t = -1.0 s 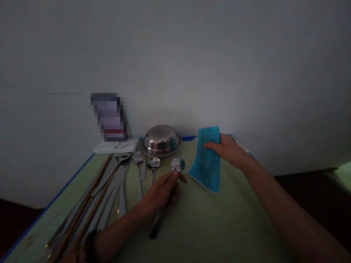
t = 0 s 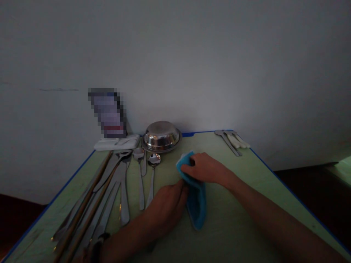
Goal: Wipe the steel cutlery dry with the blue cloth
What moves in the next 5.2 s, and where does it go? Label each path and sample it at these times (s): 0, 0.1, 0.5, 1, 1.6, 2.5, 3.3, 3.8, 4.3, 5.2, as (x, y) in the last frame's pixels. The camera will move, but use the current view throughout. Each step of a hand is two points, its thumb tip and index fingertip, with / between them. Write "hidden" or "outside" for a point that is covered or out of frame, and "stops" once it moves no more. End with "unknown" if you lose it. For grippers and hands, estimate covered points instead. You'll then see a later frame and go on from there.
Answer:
blue cloth: (194, 191) (197, 193) (201, 191) (192, 167) (199, 147) (189, 150) stops
steel spoon: (173, 202) (176, 203) (174, 206) (180, 181) (180, 173) (183, 177) stops
left hand: (190, 190)/(193, 195) (192, 194)/(194, 200) (190, 185)/(193, 201) (184, 177)/(189, 182) (183, 171)/(186, 177) (189, 179)/(190, 185) (190, 180)/(189, 190) stops
right hand: (181, 166)/(192, 172) (184, 166)/(194, 173) (193, 166)/(198, 168) (191, 150)/(192, 152) (207, 140)/(203, 144) (196, 146)/(189, 146) stops

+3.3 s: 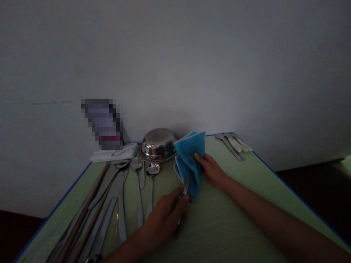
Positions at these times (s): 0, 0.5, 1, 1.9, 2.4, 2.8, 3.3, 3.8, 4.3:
right hand: (195, 155)/(188, 154) (195, 155)/(189, 154) (195, 156)/(188, 155) (194, 156)/(188, 155) (192, 161)/(187, 156) stops

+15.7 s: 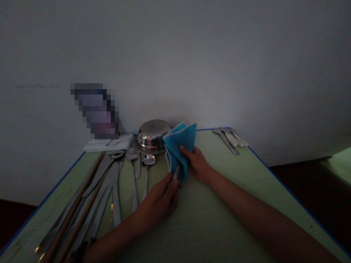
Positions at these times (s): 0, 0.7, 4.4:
blue cloth: (179, 148) (180, 149) (175, 118)
steel spoon: (175, 175) (175, 175) (156, 143)
left hand: (180, 181)/(180, 189) (180, 181)/(181, 190) (162, 143)/(152, 165)
right hand: (181, 148)/(178, 146) (179, 149)/(177, 148) (182, 110)/(191, 110)

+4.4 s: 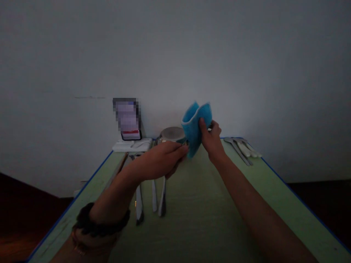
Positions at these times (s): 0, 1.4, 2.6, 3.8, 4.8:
blue cloth: (195, 126) (188, 156) (208, 156) (196, 152) (196, 166)
steel spoon: (185, 146) (187, 152) (175, 139) (200, 149) (190, 151)
left hand: (190, 147)/(182, 163) (179, 139)/(174, 139) (150, 123)/(146, 133) (180, 138)/(175, 151) (178, 130)/(176, 143)
right hand: (203, 121)/(208, 120) (184, 146)/(178, 147) (196, 152)/(199, 158) (191, 139)/(192, 137) (182, 150)/(189, 158)

